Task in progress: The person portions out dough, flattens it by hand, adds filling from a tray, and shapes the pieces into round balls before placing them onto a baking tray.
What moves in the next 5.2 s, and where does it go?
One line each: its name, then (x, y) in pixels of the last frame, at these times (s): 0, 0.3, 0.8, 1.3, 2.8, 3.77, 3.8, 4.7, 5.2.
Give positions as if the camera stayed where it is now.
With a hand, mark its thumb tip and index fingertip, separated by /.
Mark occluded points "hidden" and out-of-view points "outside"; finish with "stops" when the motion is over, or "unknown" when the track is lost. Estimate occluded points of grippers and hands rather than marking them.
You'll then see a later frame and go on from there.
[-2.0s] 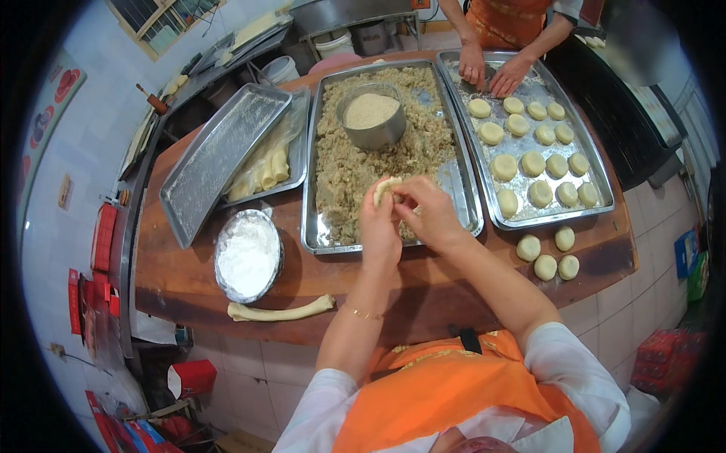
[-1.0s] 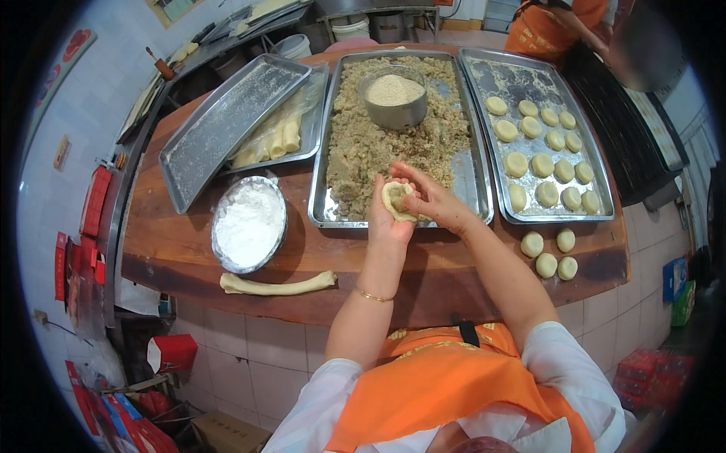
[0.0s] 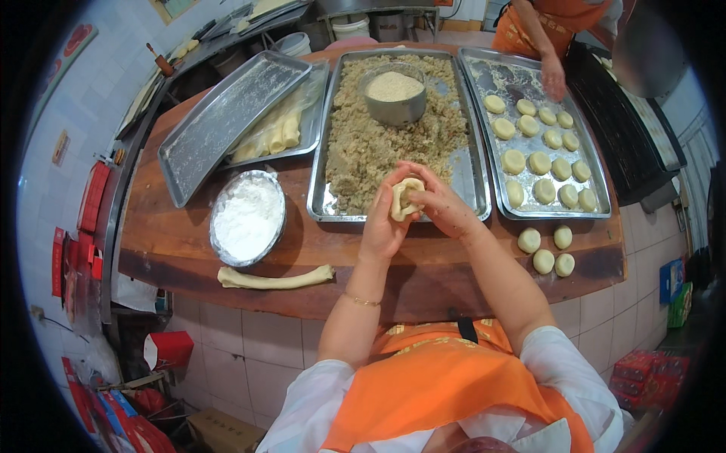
round filled dough bun: (405, 198) (405, 207) (408, 207) (407, 211) (458, 236) (451, 249) (451, 249) (449, 248) (439, 241)
left hand: (382, 178)/(406, 173) (390, 182)/(403, 185) (390, 184)/(401, 186) (384, 192)/(401, 186) (437, 224)/(455, 216) (438, 242)/(458, 224) (438, 243)/(458, 222) (448, 247)/(455, 219) (444, 237)/(450, 219)
right hand: (408, 193)/(397, 168) (400, 212)/(388, 181) (406, 205)/(392, 182) (405, 226)/(392, 191) (436, 235)/(411, 225) (459, 228)/(413, 227) (459, 226)/(416, 227) (468, 221)/(422, 235) (442, 224)/(453, 220)

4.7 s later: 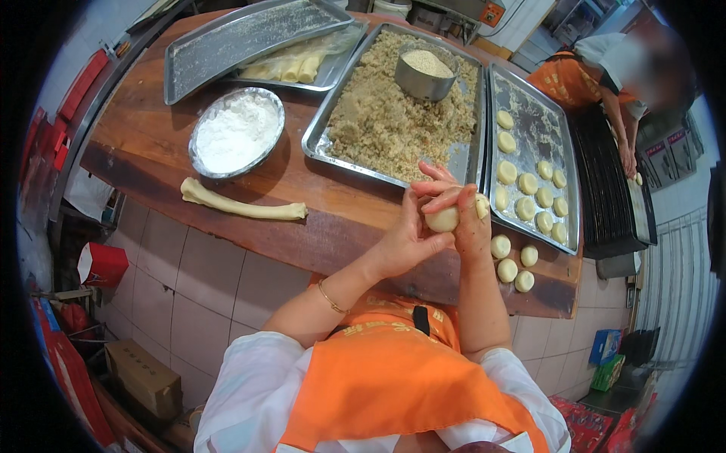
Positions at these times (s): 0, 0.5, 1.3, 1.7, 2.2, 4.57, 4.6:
round filled dough bun: (442, 216) (432, 209) (426, 206) (426, 212) (415, 238) (370, 226) (376, 228)
small dough scrap: hidden (466, 199) (451, 204) (449, 212) hidden hidden hidden
left hand: (444, 213)/(453, 193) (439, 205)/(444, 194) (407, 185)/(429, 193) (412, 187)/(431, 203) (419, 259)/(429, 233) (353, 206)/(382, 215) (360, 209)/(388, 217)
right hand: (471, 194)/(418, 197) (439, 193)/(449, 195) (444, 210)/(445, 201) (441, 217)/(443, 207) (434, 242)/(427, 240) (411, 263)/(424, 226) (409, 262)/(423, 224)

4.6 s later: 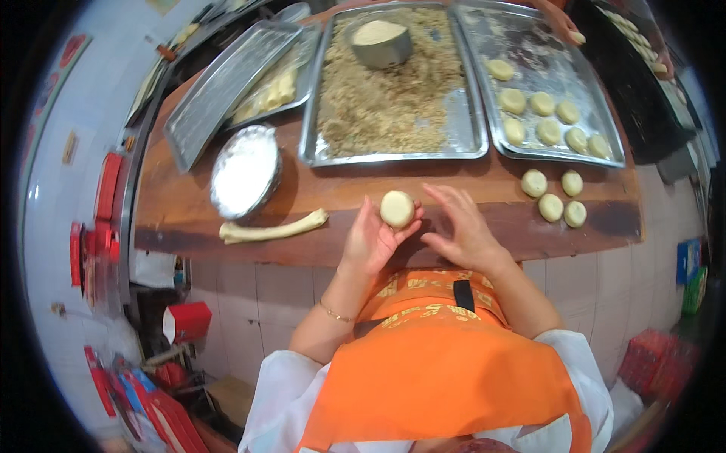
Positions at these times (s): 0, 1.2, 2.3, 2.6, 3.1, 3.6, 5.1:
round filled dough bun: (397, 208) (596, 195) stops
long dough log: hidden (278, 237) (354, 232) (343, 237) (333, 229) stops
dough piece with filling: hidden hidden hidden hidden (464, 204) (437, 218) hidden
small dough scrap: hidden hidden (459, 211) (459, 211) (440, 208) (419, 205) hidden
left hand: (366, 197)/(400, 194) (277, 251)/(265, 228) (397, 236)/(401, 225) (389, 238)/(389, 235) (411, 219)/(416, 183) (415, 214)/(414, 203) (490, 216)/(498, 182)
right hand: (430, 233)/(426, 190) (420, 212)/(414, 205) (404, 236)/(410, 219) (398, 236)/(408, 236) (462, 218)/(452, 204) (449, 219)/(449, 209) (518, 204)/(515, 192)

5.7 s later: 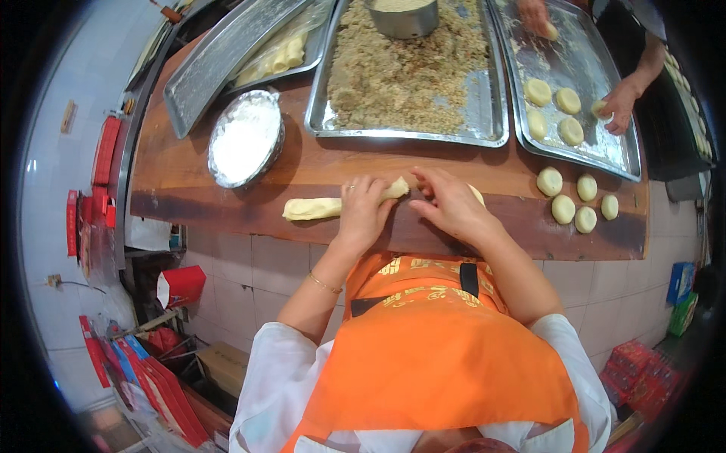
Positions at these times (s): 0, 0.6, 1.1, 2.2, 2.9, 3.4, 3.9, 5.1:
long dough log: (343, 206) (358, 204) (343, 202) (336, 205) stops
dough piece with filling: (475, 196) (475, 196) (459, 205) hidden (449, 213) (402, 200) (395, 198) (406, 193)
left hand: (388, 202)/(384, 185) (411, 198)/(409, 194) (425, 194)/(432, 165) (507, 213)/(519, 175) (442, 206)/(453, 199) (394, 198)/(406, 193) (388, 193)/(398, 182) (396, 180)/(412, 172)
right hand: (418, 200)/(418, 176) (420, 194)/(417, 184) (472, 201)/(470, 190) (528, 200)/(525, 190) (465, 68)/(470, 57) (439, 87)/(442, 77) (437, 114)/(436, 95) (472, 52)/(445, 54)

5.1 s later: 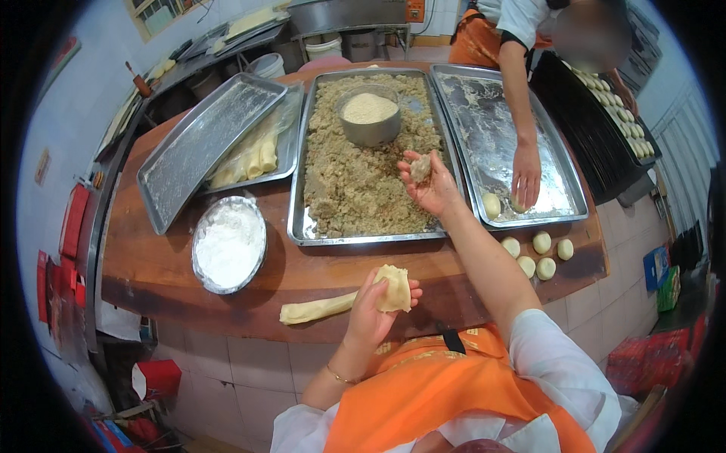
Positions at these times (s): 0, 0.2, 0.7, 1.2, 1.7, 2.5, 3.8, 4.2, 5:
dough piece with filling: (392, 289) (392, 280) (388, 211) (385, 194) (383, 195) (386, 213) (390, 219) (399, 214) (412, 220)
left hand: (382, 279)/(394, 269) (380, 270)/(392, 261) (378, 199)/(386, 193) (386, 189)/(393, 184) (380, 195)/(387, 187) (363, 193)/(375, 193) (373, 201)/(385, 195) (377, 200)/(394, 195) (389, 202)/(415, 194)
right hand: (432, 149)/(409, 154) (429, 148)/(416, 162) (403, 174)/(401, 161) (400, 201)/(392, 184) (396, 210)/(390, 196) (393, 198)/(396, 153) (393, 212)/(387, 181) (399, 210)/(385, 185) (396, 233)/(390, 199)

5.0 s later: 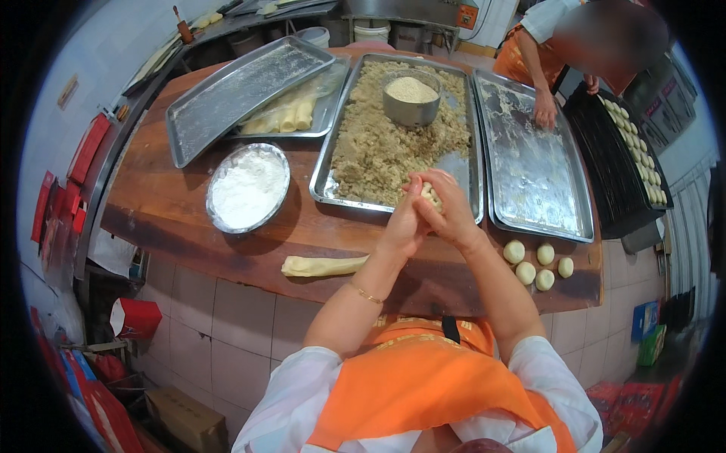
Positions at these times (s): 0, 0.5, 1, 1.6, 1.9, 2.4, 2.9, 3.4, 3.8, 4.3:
dough piece with filling: (430, 198) (432, 204) (443, 197) (442, 213) (440, 219) (444, 219) (440, 220) (428, 218) (426, 223) (435, 235)
left hand: (411, 177)/(436, 175) (415, 187)/(440, 181) (422, 197)/(447, 195) (425, 197)/(448, 203) (431, 210)/(442, 204) (437, 210)/(449, 203) (425, 202)/(445, 200) (413, 209)/(431, 204) (406, 206)/(431, 210) (430, 214)/(446, 221)
right hand: (413, 206)/(414, 174) (423, 188)/(422, 158) (434, 187)/(418, 171) (445, 189)/(417, 193) (446, 195)/(412, 198) (463, 189)/(422, 204) (438, 200)/(443, 199) (451, 215)/(452, 207) (448, 225)/(448, 219) (452, 234)/(453, 229)

